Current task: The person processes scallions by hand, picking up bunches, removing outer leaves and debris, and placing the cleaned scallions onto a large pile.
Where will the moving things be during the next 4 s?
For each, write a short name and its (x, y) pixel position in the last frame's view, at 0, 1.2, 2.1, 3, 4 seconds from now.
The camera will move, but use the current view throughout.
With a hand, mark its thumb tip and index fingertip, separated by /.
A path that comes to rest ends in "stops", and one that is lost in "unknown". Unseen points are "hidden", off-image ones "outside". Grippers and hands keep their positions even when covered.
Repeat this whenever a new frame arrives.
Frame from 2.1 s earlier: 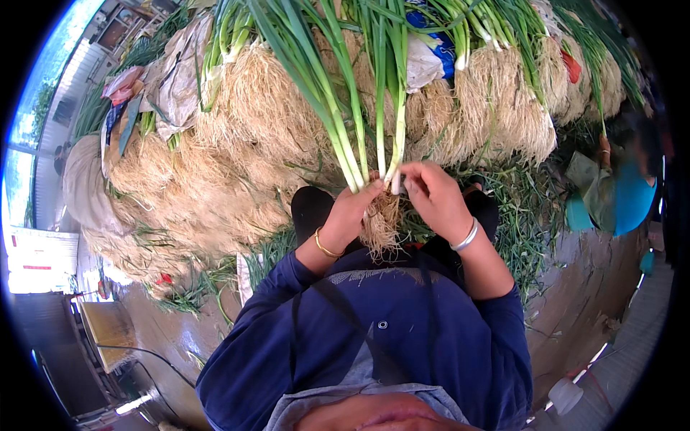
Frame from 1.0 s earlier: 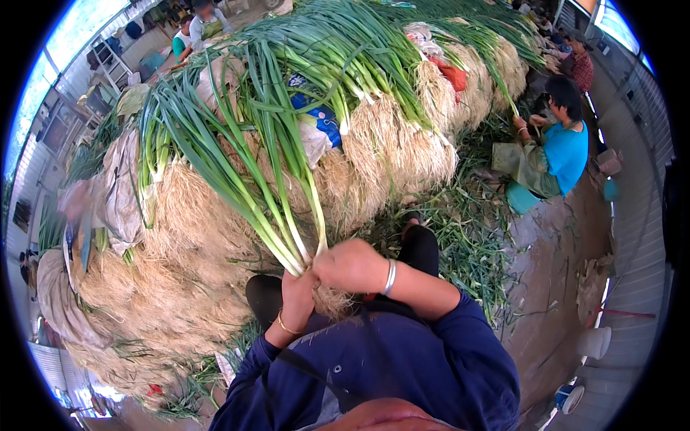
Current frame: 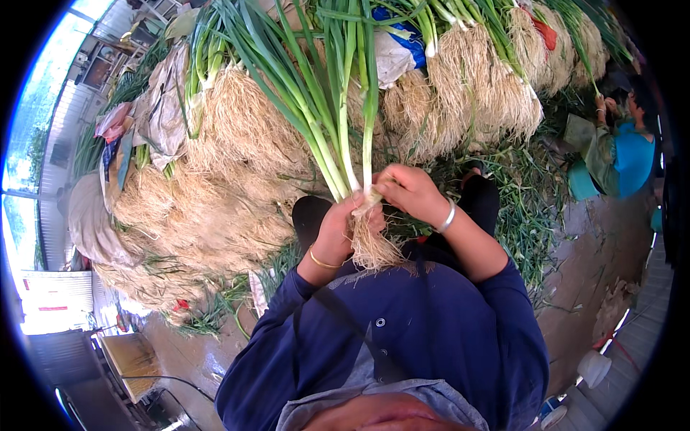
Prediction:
bunch of green scallions: (334, 135) (334, 130) (291, 85) (324, 124) (312, 134)
left hand: (357, 190)/(377, 190) (367, 205)/(388, 199) (335, 129)/(340, 131) (367, 191)/(370, 177) (357, 201)/(361, 195)
right hand: (379, 188)/(382, 190) (391, 204)/(387, 197) (416, 68)/(429, 60) (390, 164)/(384, 172) (399, 212)/(407, 213)

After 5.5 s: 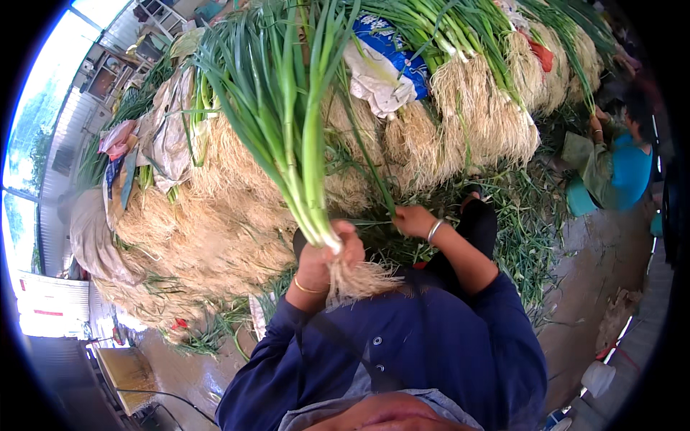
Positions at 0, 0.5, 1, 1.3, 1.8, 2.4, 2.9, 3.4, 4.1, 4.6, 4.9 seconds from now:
bunch of green scallions: (296, 167) (285, 151) (334, 150) (337, 155) (331, 151) (338, 162) (341, 163) (336, 168) stops
left hand: (327, 252)/(350, 230) (324, 214)/(344, 205) (382, 212)/(389, 201) (376, 214)/(374, 197) (360, 216)/(367, 205) (366, 220)/(374, 212) (371, 226)/(377, 213) (361, 230)/(370, 216) (360, 227)/(368, 214) (361, 221)/(370, 205) (360, 223)/(368, 205)
right hand: (395, 221)/(399, 220) (462, 64)/(467, 51) (403, 140)/(413, 140) (411, 218)/(413, 218) (416, 192)/(409, 190) (412, 203)/(408, 213) (402, 126)/(381, 128) (391, 150)/(382, 146) (393, 136)/(396, 143) (421, 231)/(429, 223) (397, 223)/(405, 224)

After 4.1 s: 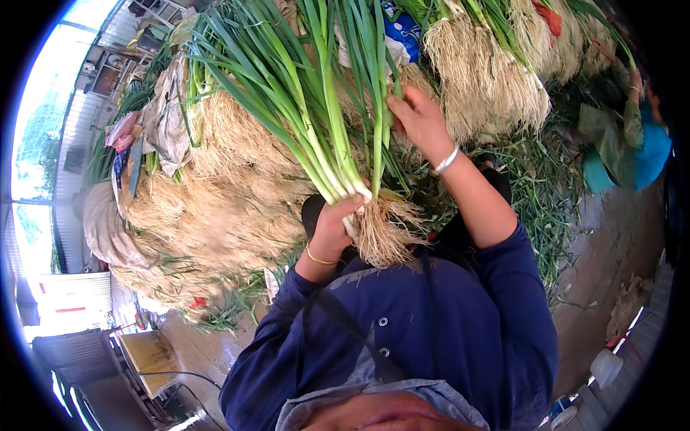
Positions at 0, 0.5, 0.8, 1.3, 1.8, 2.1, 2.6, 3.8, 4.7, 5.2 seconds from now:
bunch of green scallions: (329, 138) (326, 134) (326, 134) (327, 132) (330, 134) (334, 126) (304, 115) (329, 126) (266, 134) (305, 121)
left hand: (356, 198)/(366, 183) (356, 190)/(366, 174) (356, 192)/(364, 174) (357, 194)/(369, 177) (357, 194)/(366, 162) (361, 198)/(376, 176) (334, 202)/(358, 160) (376, 191)/(379, 169) (265, 204)/(303, 152) (327, 198)/(363, 168)
right hand: (388, 101)/(393, 108) (429, 201)/(438, 193) (399, 192)/(408, 193) (377, 130)/(362, 127) (437, 197)/(433, 179) (390, 220)/(396, 214) (455, 21)/(458, 9) (426, 211)/(422, 215) (429, 179)/(430, 168) (432, 115)/(446, 111)

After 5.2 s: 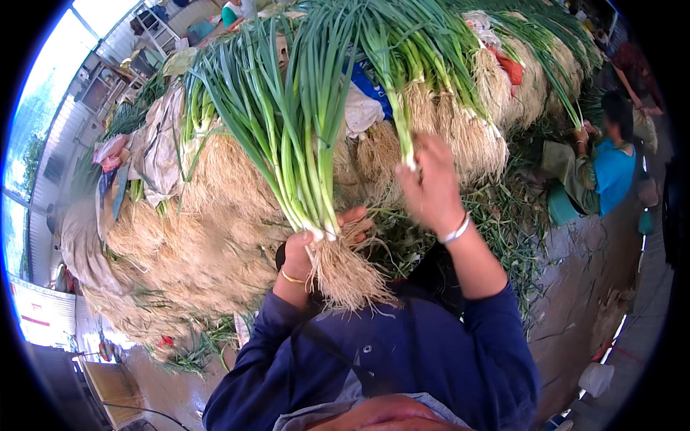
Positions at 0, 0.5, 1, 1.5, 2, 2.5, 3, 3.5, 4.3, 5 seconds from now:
bunch of green scallions: (296, 167) (325, 168) (332, 177) (309, 176) (315, 181) (317, 181) (271, 177) (311, 167) (329, 177) (334, 178)
left hand: (311, 236)/(343, 212) (347, 229)/(367, 212) (337, 236)/(367, 221) (310, 239)/(347, 220) (314, 242)/(344, 223) (320, 237)/(346, 219) (268, 264)/(302, 228) (315, 224)/(336, 193) (327, 231)/(341, 218) (333, 233)/(346, 213)
right hand: (404, 167)/(416, 164) (371, 189)/(378, 190) (395, 239)/(394, 239) (349, 146)/(341, 135) (366, 244)/(371, 240) (365, 180)/(368, 182) (413, 225)/(419, 213) (368, 243)/(368, 237) (394, 268)/(395, 267) (401, 231)/(406, 214)

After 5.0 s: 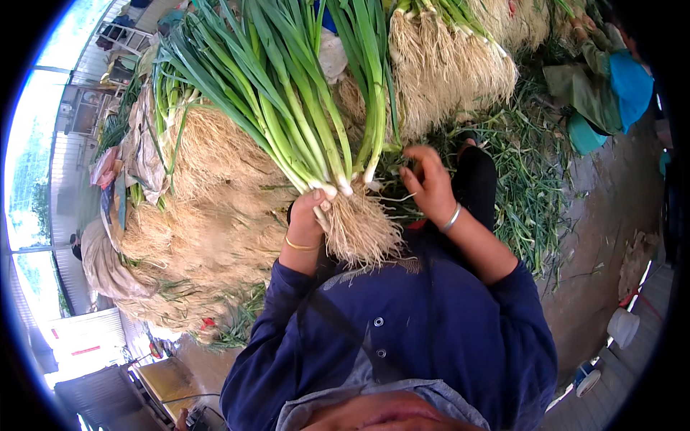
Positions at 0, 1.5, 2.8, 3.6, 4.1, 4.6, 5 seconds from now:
bunch of green scallions: (313, 129) (321, 133) (302, 131) stops
left hand: (321, 191)/(337, 165) (335, 197)/(347, 184) (311, 193)/(331, 157) (284, 194)/(331, 160) (315, 197)/(344, 158) (301, 200)/(346, 164) (303, 200)/(347, 161)
right hand: (405, 174)/(408, 154) (416, 182)/(412, 147) (390, 133)/(401, 134) (390, 126)/(373, 128) (345, 135)/(348, 121) (342, 111)/(342, 105) (334, 120)/(340, 117)

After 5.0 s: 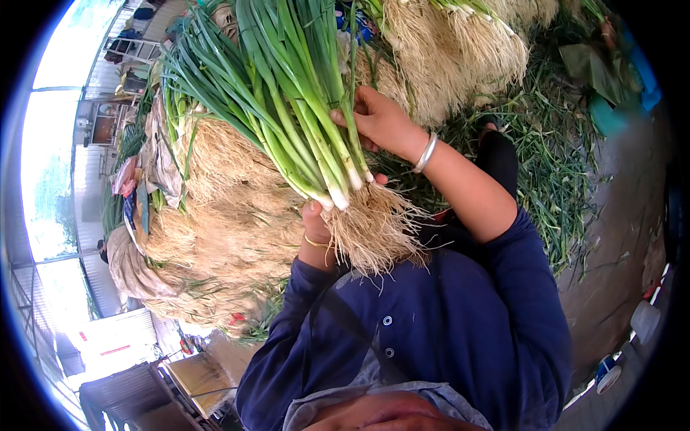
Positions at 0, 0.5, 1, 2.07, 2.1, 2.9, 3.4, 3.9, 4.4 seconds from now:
bunch of green scallions: (304, 138) (309, 140) (310, 139) (312, 141) (310, 141) (293, 125) (303, 115) (265, 136) (252, 205)
left hand: (310, 202)/(354, 158) (307, 207)/(345, 157) (306, 207)/(342, 163) (305, 204)/(348, 169) (305, 205)/(348, 169) (300, 197)/(347, 165) (320, 197)/(355, 172) (284, 211)/(322, 170) (258, 261)/(287, 227)
right hand: (338, 118)/(345, 114) (355, 130)/(346, 120) (365, 152)/(358, 152) (391, 196)/(397, 194) (389, 209)/(395, 203) (439, 162)/(429, 150) (383, 180)/(381, 178) (363, 102)/(356, 85) (326, 142)/(318, 129)

